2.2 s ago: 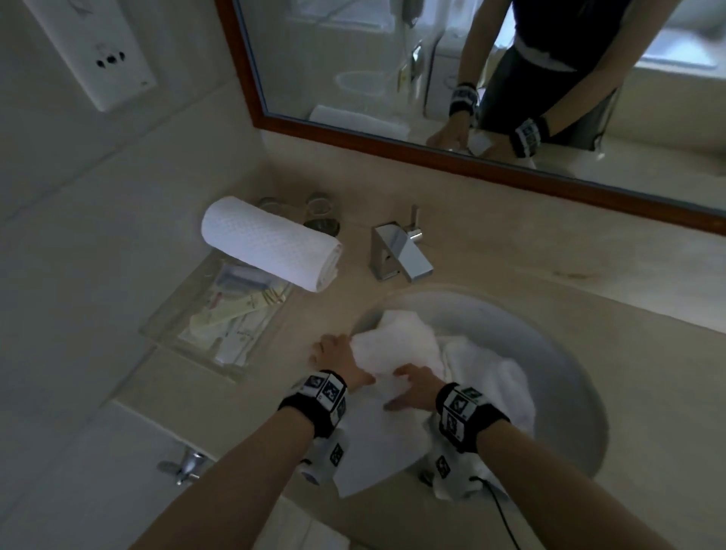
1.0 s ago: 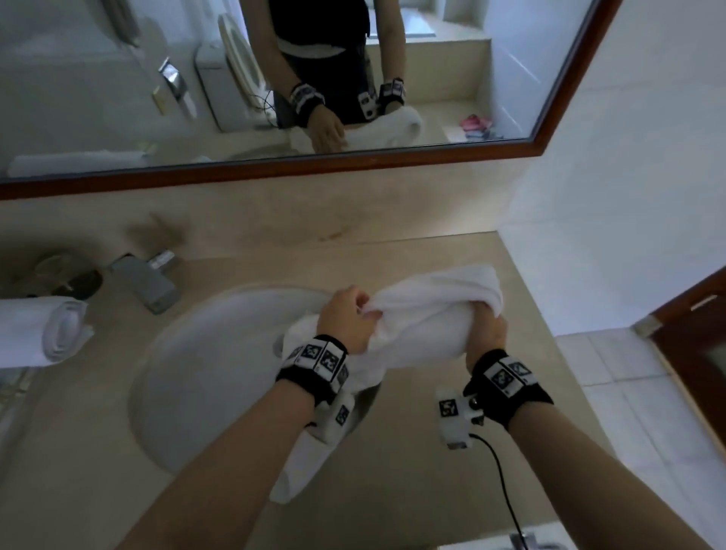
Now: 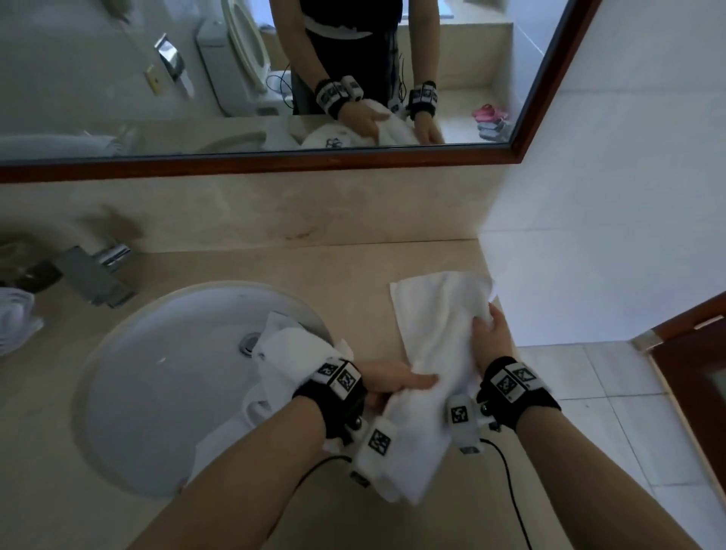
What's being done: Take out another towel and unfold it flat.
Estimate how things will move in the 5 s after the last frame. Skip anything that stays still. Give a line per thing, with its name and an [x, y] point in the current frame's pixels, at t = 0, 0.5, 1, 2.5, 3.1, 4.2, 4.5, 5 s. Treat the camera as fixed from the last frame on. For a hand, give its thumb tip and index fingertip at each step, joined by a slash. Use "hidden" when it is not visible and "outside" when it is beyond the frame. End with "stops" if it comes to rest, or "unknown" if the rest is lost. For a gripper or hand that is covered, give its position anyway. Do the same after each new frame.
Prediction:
white towel: [431, 363] [403, 331] [394, 321] [392, 316] [400, 319] [410, 398] [412, 406] [401, 435]
left hand: [443, 383]/[433, 395] [361, 279]/[330, 277] [313, 249]/[293, 261] [314, 256]/[313, 271] [350, 347]/[341, 352] [363, 387]/[379, 404] [402, 463]/[385, 423] [330, 493]/[322, 475]
right hand: [480, 319]/[482, 306] [492, 336]/[514, 320] [456, 336]/[456, 337] [373, 326]/[376, 303] [402, 319]/[410, 313] [467, 504]/[437, 422] [405, 460]/[399, 407] [439, 492]/[413, 419]

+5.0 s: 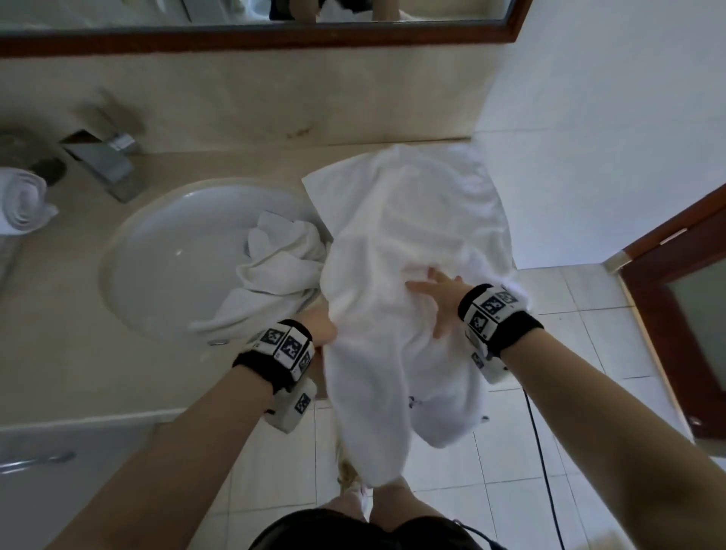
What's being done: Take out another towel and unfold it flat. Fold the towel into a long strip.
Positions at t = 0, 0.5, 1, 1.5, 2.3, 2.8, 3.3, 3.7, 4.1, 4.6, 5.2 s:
white towel: [403, 293] [409, 287] [405, 276] [399, 265] [353, 252] [353, 260] [358, 275] [359, 293] [356, 299] [358, 305] [374, 307]
left hand: [344, 334]/[335, 329] [389, 285]/[379, 266] [385, 209]/[378, 189] [378, 211]/[372, 176] [320, 172]/[322, 186] [306, 192]/[294, 195] [351, 247]/[323, 238] [337, 280]/[327, 281] [347, 330]/[327, 304] [368, 349]/[328, 330] [371, 356]/[365, 315]
right hand: [435, 334]/[412, 285] [430, 284]/[450, 267] [427, 248]/[430, 203] [480, 203]/[507, 207] [318, 190]/[322, 193] [361, 235]/[362, 205] [360, 286]/[371, 227] [374, 317]/[362, 273] [371, 347]/[373, 278] [379, 334]/[402, 331] [389, 350]/[416, 365]

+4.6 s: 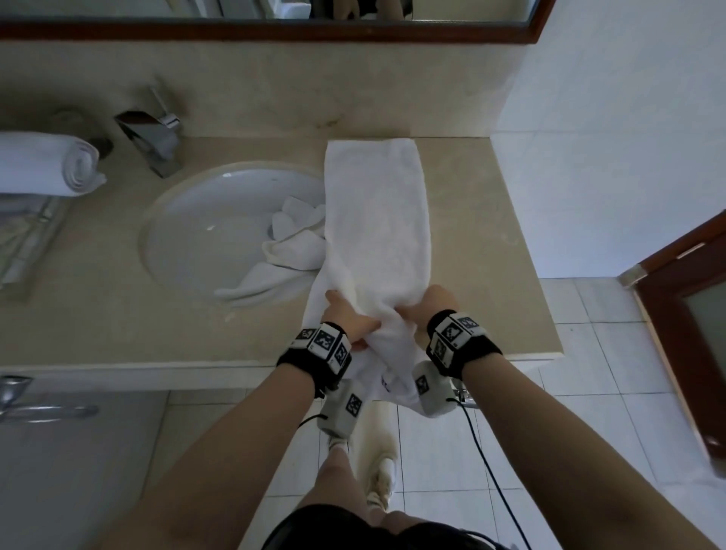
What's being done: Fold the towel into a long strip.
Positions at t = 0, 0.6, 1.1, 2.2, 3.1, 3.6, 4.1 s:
white towel: [377, 278] [392, 279] [394, 286] [387, 287] [387, 269] [385, 240] [383, 231]
left hand: [384, 318]/[346, 302] [387, 325]/[382, 289] [388, 307]/[368, 301] [329, 361]/[341, 320] [385, 234]/[384, 208] [375, 167]/[374, 150] [343, 159]/[343, 151]
right hand: [394, 307]/[417, 307] [405, 319]/[430, 333] [388, 363]/[385, 368] [402, 372]/[407, 380] [385, 223]/[390, 203] [396, 170]/[403, 160] [405, 151]/[403, 145]

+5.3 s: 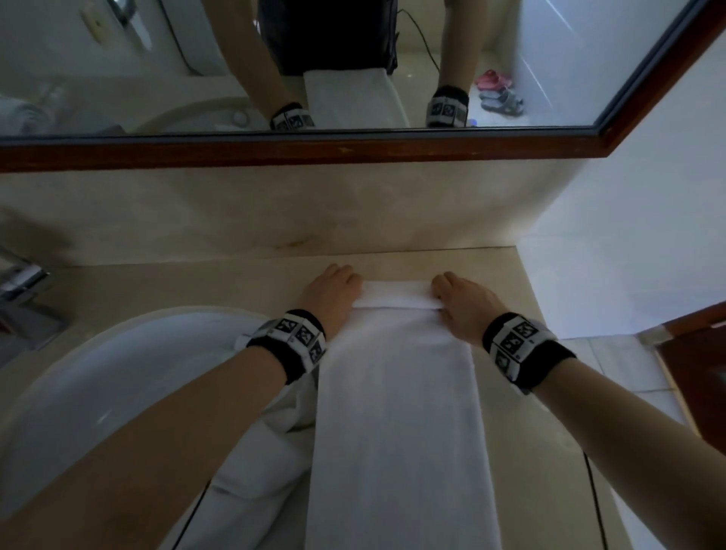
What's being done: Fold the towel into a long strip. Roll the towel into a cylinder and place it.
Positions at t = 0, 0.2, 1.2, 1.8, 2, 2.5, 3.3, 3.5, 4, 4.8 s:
white towel: [399, 403] [399, 410] [398, 426] [396, 456] [397, 458] [407, 470] [406, 485] [406, 486] [402, 465] [402, 437]
left hand: [343, 300]/[350, 296] [345, 301]/[349, 295] [349, 313]/[354, 281] [356, 341]/[355, 304] [353, 341]/[349, 305] [371, 352]/[357, 334] [378, 381]/[366, 350] [377, 404]/[366, 356] [381, 406]/[373, 373] [381, 427]/[385, 364]
right hand: [441, 308]/[436, 296] [439, 295]/[434, 299] [432, 309]/[430, 271] [440, 345]/[437, 340] [434, 345]/[435, 298] [435, 346]/[432, 322] [441, 376]/[447, 357] [439, 400]/[441, 336] [446, 388]/[446, 361] [444, 414]/[444, 369]

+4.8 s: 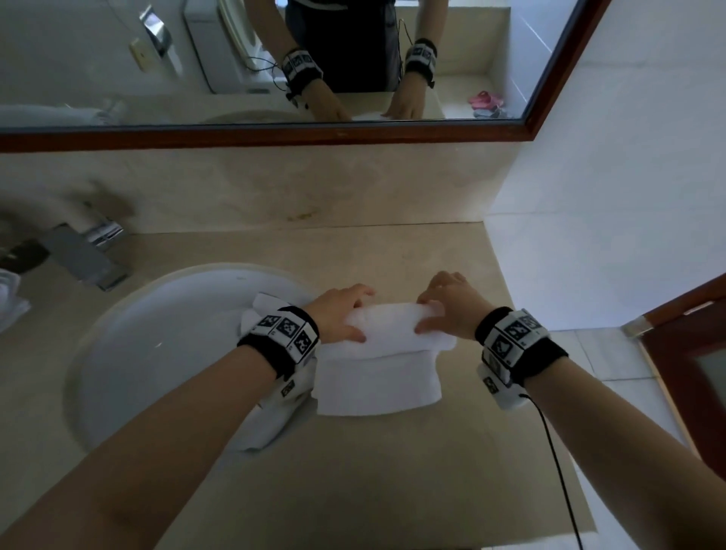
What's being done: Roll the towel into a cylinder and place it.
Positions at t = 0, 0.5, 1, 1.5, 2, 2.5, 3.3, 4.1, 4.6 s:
white towel: [383, 349] [387, 367] [399, 387] [394, 393] [394, 387] [399, 366] [187, 359] outside outside
left hand: [367, 339]/[372, 298] [367, 387]/[370, 343] [386, 415]/[380, 367] [391, 428]/[371, 374] [389, 425]/[370, 375] [382, 409]/[373, 364] [162, 361]/[167, 357] outside outside
right hand: [414, 329]/[417, 302] [414, 388]/[423, 362] [409, 401]/[420, 374] [396, 427]/[409, 394] [406, 414]/[419, 397] [438, 323]/[409, 329] [138, 340]/[144, 352] outside outside

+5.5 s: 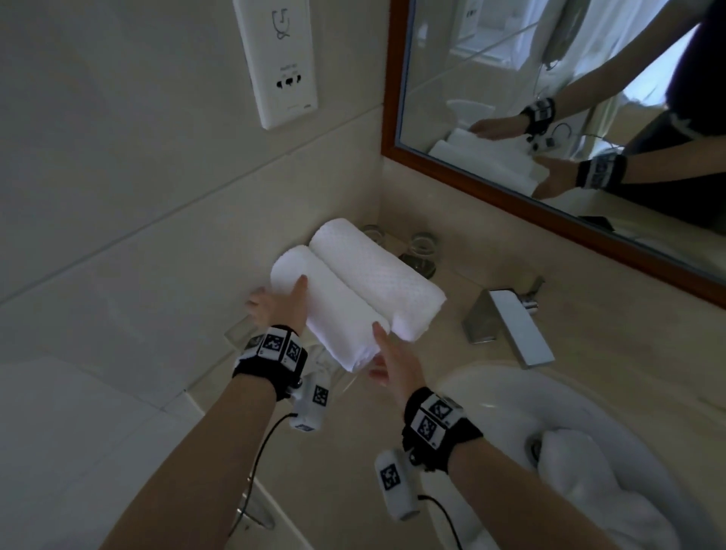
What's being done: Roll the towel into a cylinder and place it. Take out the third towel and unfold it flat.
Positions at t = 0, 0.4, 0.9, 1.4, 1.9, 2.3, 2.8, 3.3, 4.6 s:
white towel: [330, 306] [318, 296] [318, 296] [318, 296] [318, 296] [318, 296] hidden hidden hidden
white towel with red logo: [596, 493] [596, 493] [579, 534] outside outside outside outside outside outside
left hand: [305, 279]/[259, 295] [389, 337]/[378, 339] outside outside outside outside outside outside outside
right hand: [375, 327]/[368, 347] [510, 445]/[510, 448] outside/[600, 544] outside outside outside outside outside outside

